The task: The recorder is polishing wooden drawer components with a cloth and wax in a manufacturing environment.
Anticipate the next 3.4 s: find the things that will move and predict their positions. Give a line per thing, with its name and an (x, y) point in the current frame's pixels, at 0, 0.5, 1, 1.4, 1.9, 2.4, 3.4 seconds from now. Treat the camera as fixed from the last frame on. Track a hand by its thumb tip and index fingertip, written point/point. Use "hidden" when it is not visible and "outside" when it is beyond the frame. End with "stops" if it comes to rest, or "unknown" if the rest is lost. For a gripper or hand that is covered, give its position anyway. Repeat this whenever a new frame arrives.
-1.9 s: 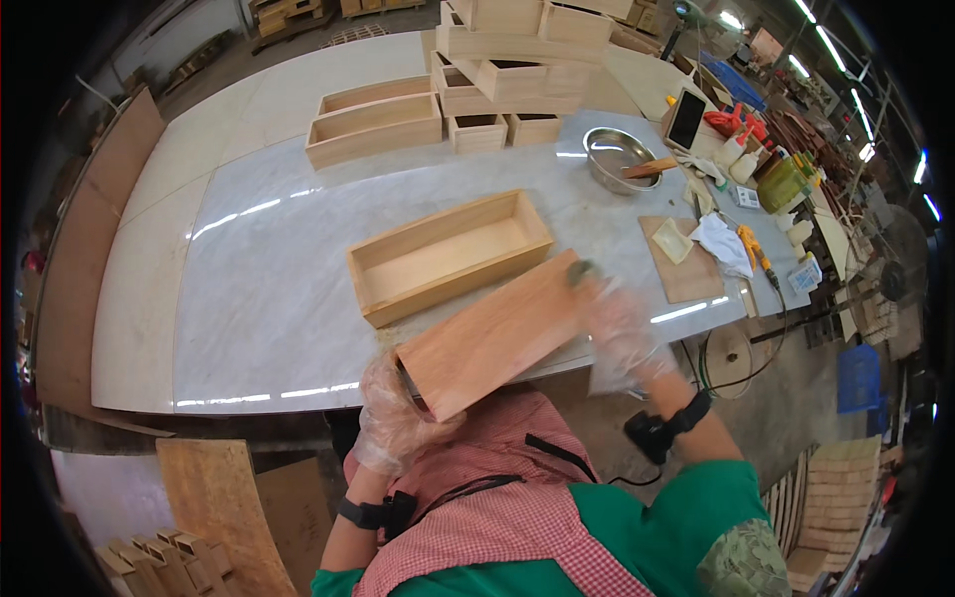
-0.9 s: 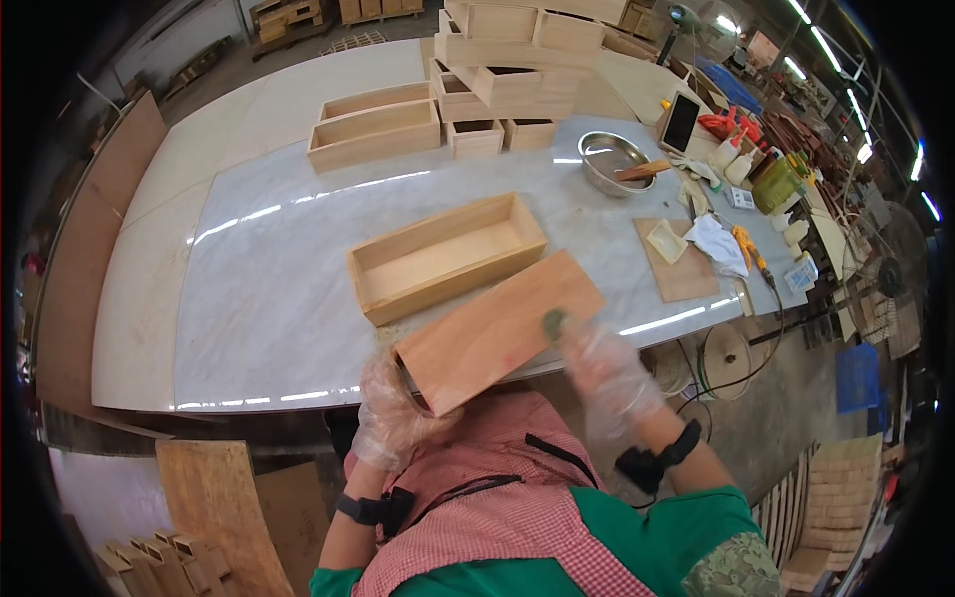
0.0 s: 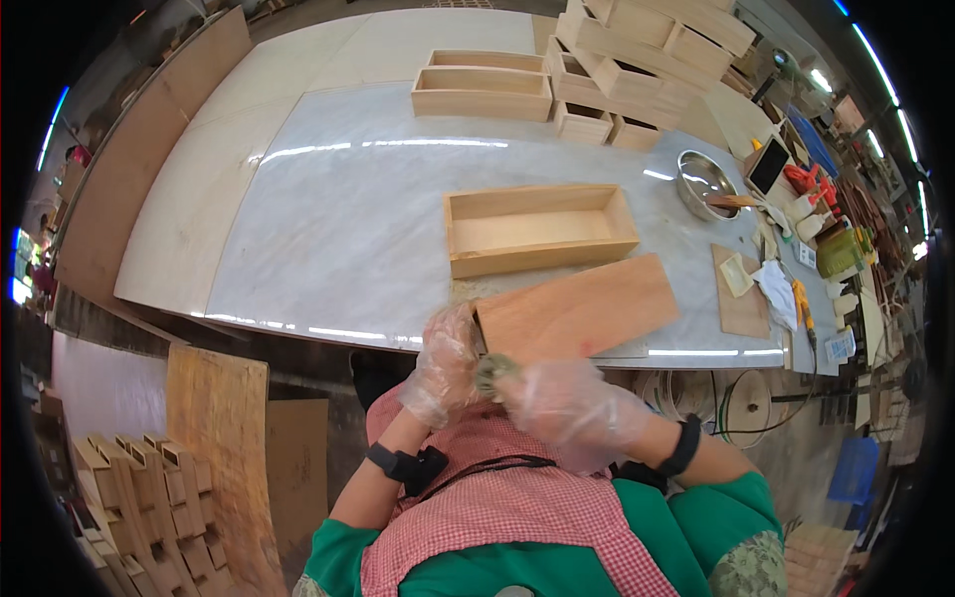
long wooden drawer box: (575, 310) (574, 317) (561, 319) (566, 317) (558, 307) (576, 322) (481, 347)
green wadded polishing cloth: (495, 376) (640, 297) (627, 245) (654, 265) (678, 295) hidden hidden
left hand: (501, 376)/(476, 304) (517, 374)/(493, 304) (524, 377)/(502, 308) (513, 383)/(490, 316) (509, 379)/(471, 302) (504, 321)/(497, 296) (438, 326)/(457, 316)
right hand: (516, 385)/(518, 381) (644, 316)/(641, 297) (654, 267)/(657, 261) (651, 286)/(657, 279) (684, 328)/(683, 313) (637, 253)/(621, 232) (524, 221)/(499, 205)

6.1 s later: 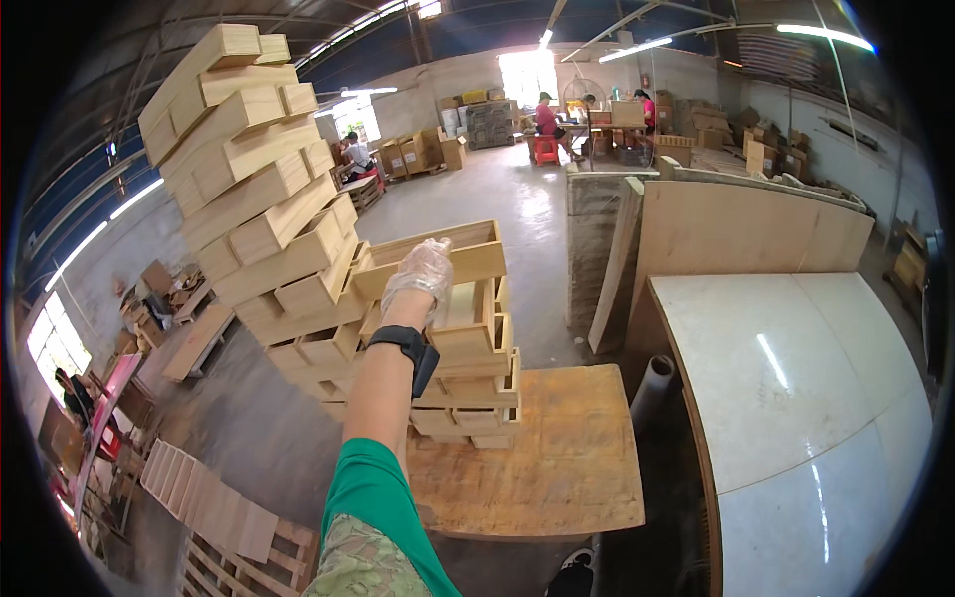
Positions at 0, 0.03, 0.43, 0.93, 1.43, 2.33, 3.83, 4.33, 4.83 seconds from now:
left hand: (441, 243)/(432, 247) (442, 244)/(432, 247) (443, 249)/(430, 246) (416, 284)/(401, 268) (426, 310)/(414, 316) (433, 261)/(429, 247) unknown

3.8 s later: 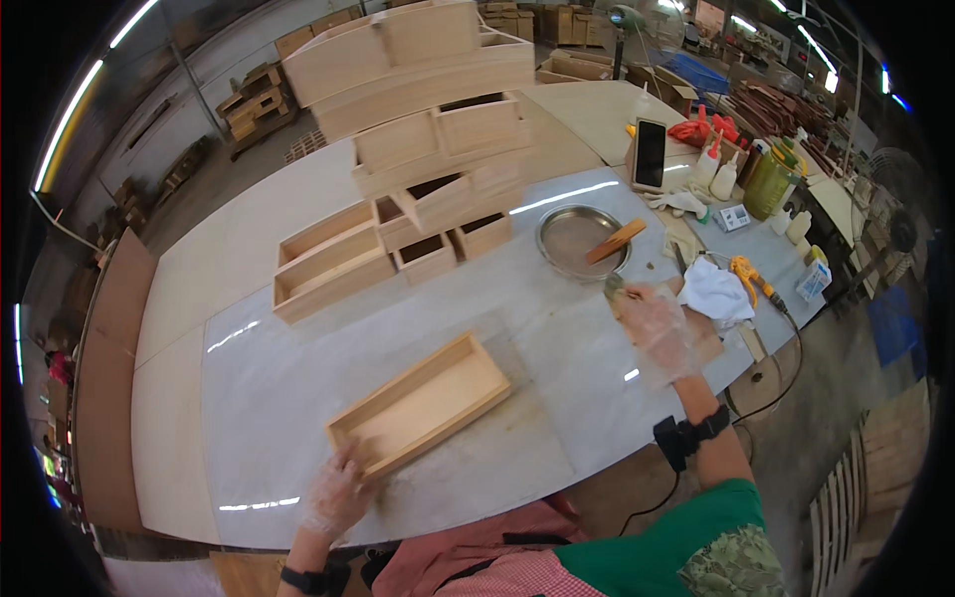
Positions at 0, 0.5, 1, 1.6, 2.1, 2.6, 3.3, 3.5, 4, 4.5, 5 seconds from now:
long wooden drawer box: (421, 404) (421, 412) (432, 418) (441, 422) (439, 425) (439, 424) (440, 423) (446, 414) (445, 419) (454, 413) (447, 418)
green wadded polishing cloth: (615, 288) (572, 255) (580, 256) (534, 317) (469, 338) (426, 399) (487, 329) (407, 500) (412, 494) (405, 472) (492, 331)
left hand: (372, 487)/(365, 456) (352, 488)/(354, 473) (374, 504)/(375, 489) (443, 524)/(408, 477) (450, 505)/(409, 472) (450, 503)/(409, 471) (446, 504)/(411, 473) (446, 500)/(411, 470) (448, 500)/(413, 472) (456, 496)/(416, 468) (452, 497)/(414, 461)
right hand: (622, 312)/(618, 298) (583, 256)/(588, 256) (590, 259)/(594, 261) (553, 338)/(547, 322) (488, 362)/(485, 352) (453, 394)/(456, 390) (493, 367)/(495, 363) (433, 490)/(440, 485) (432, 499)/(427, 495) (422, 490)/(420, 485) (488, 374)/(498, 365)

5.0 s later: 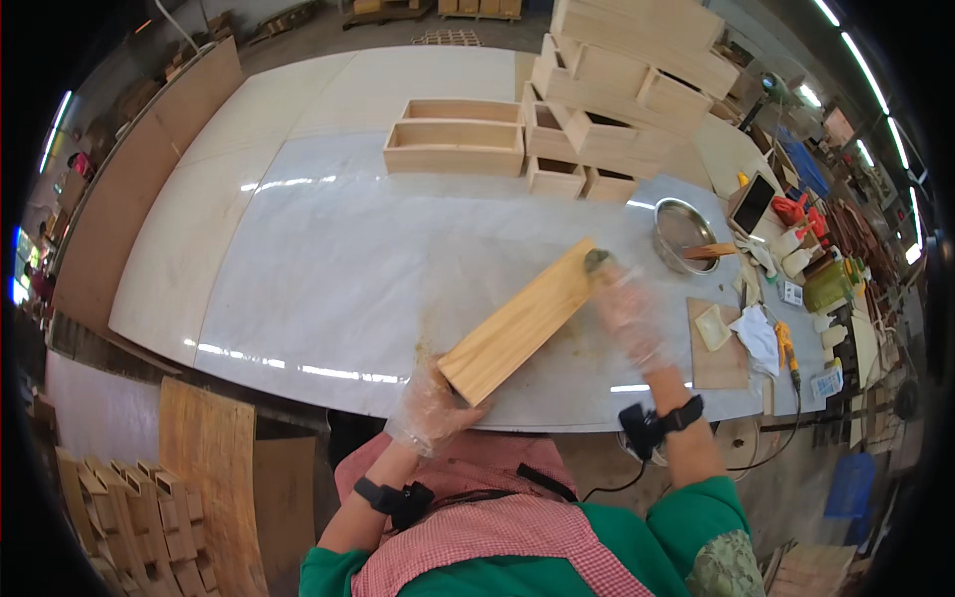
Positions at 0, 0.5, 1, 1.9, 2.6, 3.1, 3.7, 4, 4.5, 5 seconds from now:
long wooden drawer box: (521, 322) (519, 323) (508, 316) (506, 265) (510, 255) (505, 247) (510, 252) (511, 247) (490, 264) (555, 280)
green wadded polishing cloth: (598, 264) (616, 257) (562, 275) (523, 184) (604, 186) (580, 197) (508, 257) (461, 294) (472, 228) (669, 259)
left hand: (487, 402)/(466, 350) (487, 400)/(462, 353) (511, 367)/(467, 254) (526, 322)/(488, 259) (517, 320)/(468, 258) (505, 313)/(461, 253) (508, 319)/(469, 256) (500, 316)/(464, 254) (515, 315)/(465, 257) (546, 321)/(519, 261)
right hand: (578, 299)/(585, 297) (620, 272)/(621, 263) (595, 305)/(593, 272) (539, 218)/(537, 216) (615, 216)/(609, 213) (570, 240)/(570, 247) (526, 298)/(530, 294) (485, 339)/(485, 331) (501, 254)/(517, 245) (670, 254)/(667, 243)

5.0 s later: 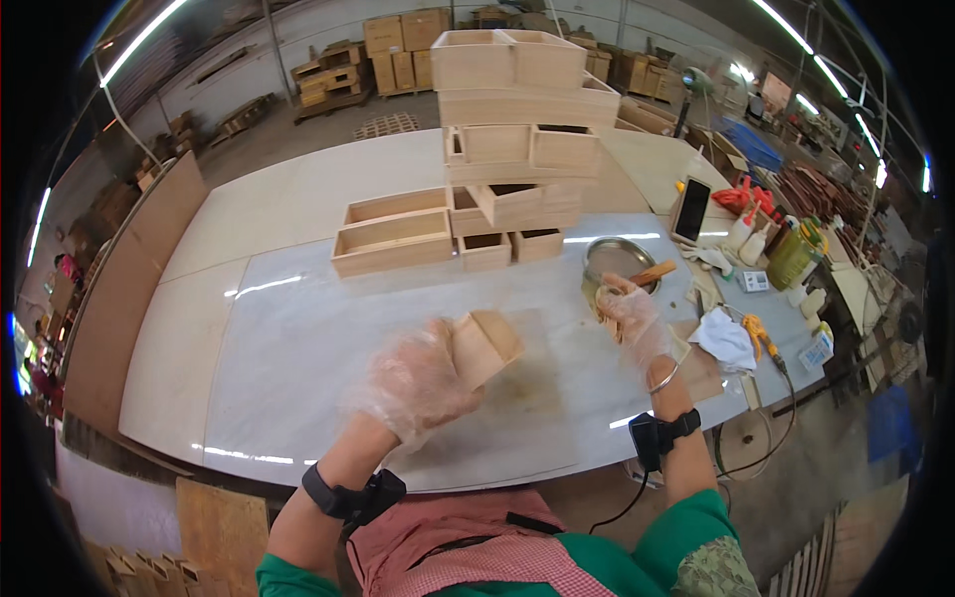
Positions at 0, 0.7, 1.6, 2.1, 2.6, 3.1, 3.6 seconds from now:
long wooden drawer box: (477, 351) (466, 376) (469, 388) stops
green wadded polishing cloth: (601, 297) (618, 289) (458, 392) (403, 417) (402, 441) (411, 437) (553, 331)
left hand: (474, 389)/(445, 341) (451, 419)/(423, 354) (435, 453)/(403, 413) (435, 453)/(405, 414) (437, 451)/(411, 414) (434, 452)/(415, 412) (444, 451)/(413, 412)
right hand: (598, 294)/(598, 282) (629, 285)/(633, 286) (481, 401)/(486, 393) (446, 432)/(451, 440) (432, 449)/(430, 441) (425, 442)/(424, 431) (550, 365)/(549, 358)

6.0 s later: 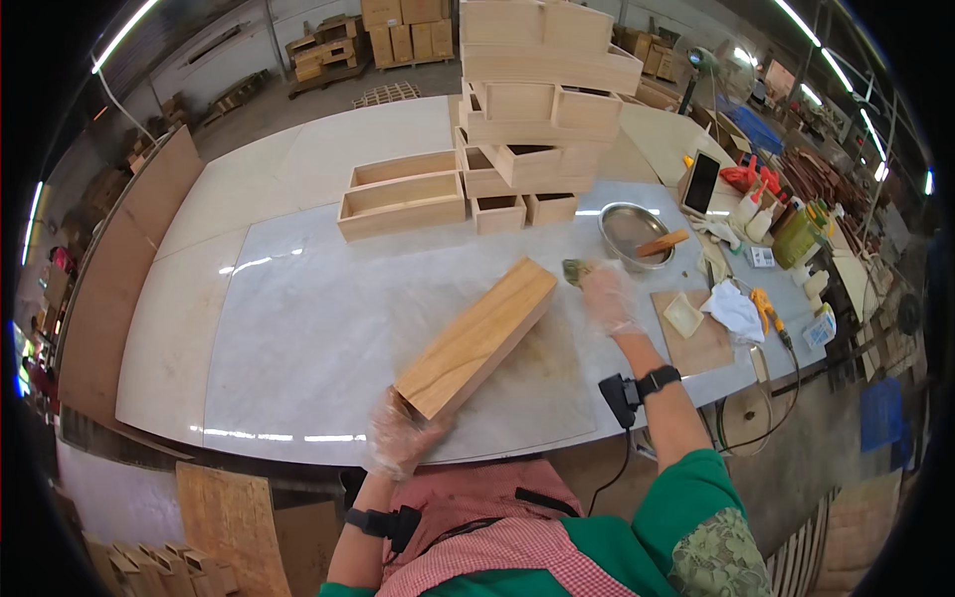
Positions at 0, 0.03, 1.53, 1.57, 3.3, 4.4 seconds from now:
long wooden drawer box: (476, 339) (478, 338) (427, 344) (427, 339) (464, 299) (402, 313)
green wadded polishing cloth: (576, 272) (583, 271) (497, 312) (489, 310) (475, 270) (533, 308)
left hand: (456, 413)/(425, 378) (455, 412)/(424, 377) (446, 404)/(372, 304) (448, 398)/(375, 300) (489, 364)/(438, 319) (418, 350)/(371, 322)
right hand: (584, 285)/(588, 281) (585, 281)/(588, 279) (511, 324)/(506, 272) (507, 324)/(501, 276) (517, 314)/(507, 297) (539, 337)/(532, 317)

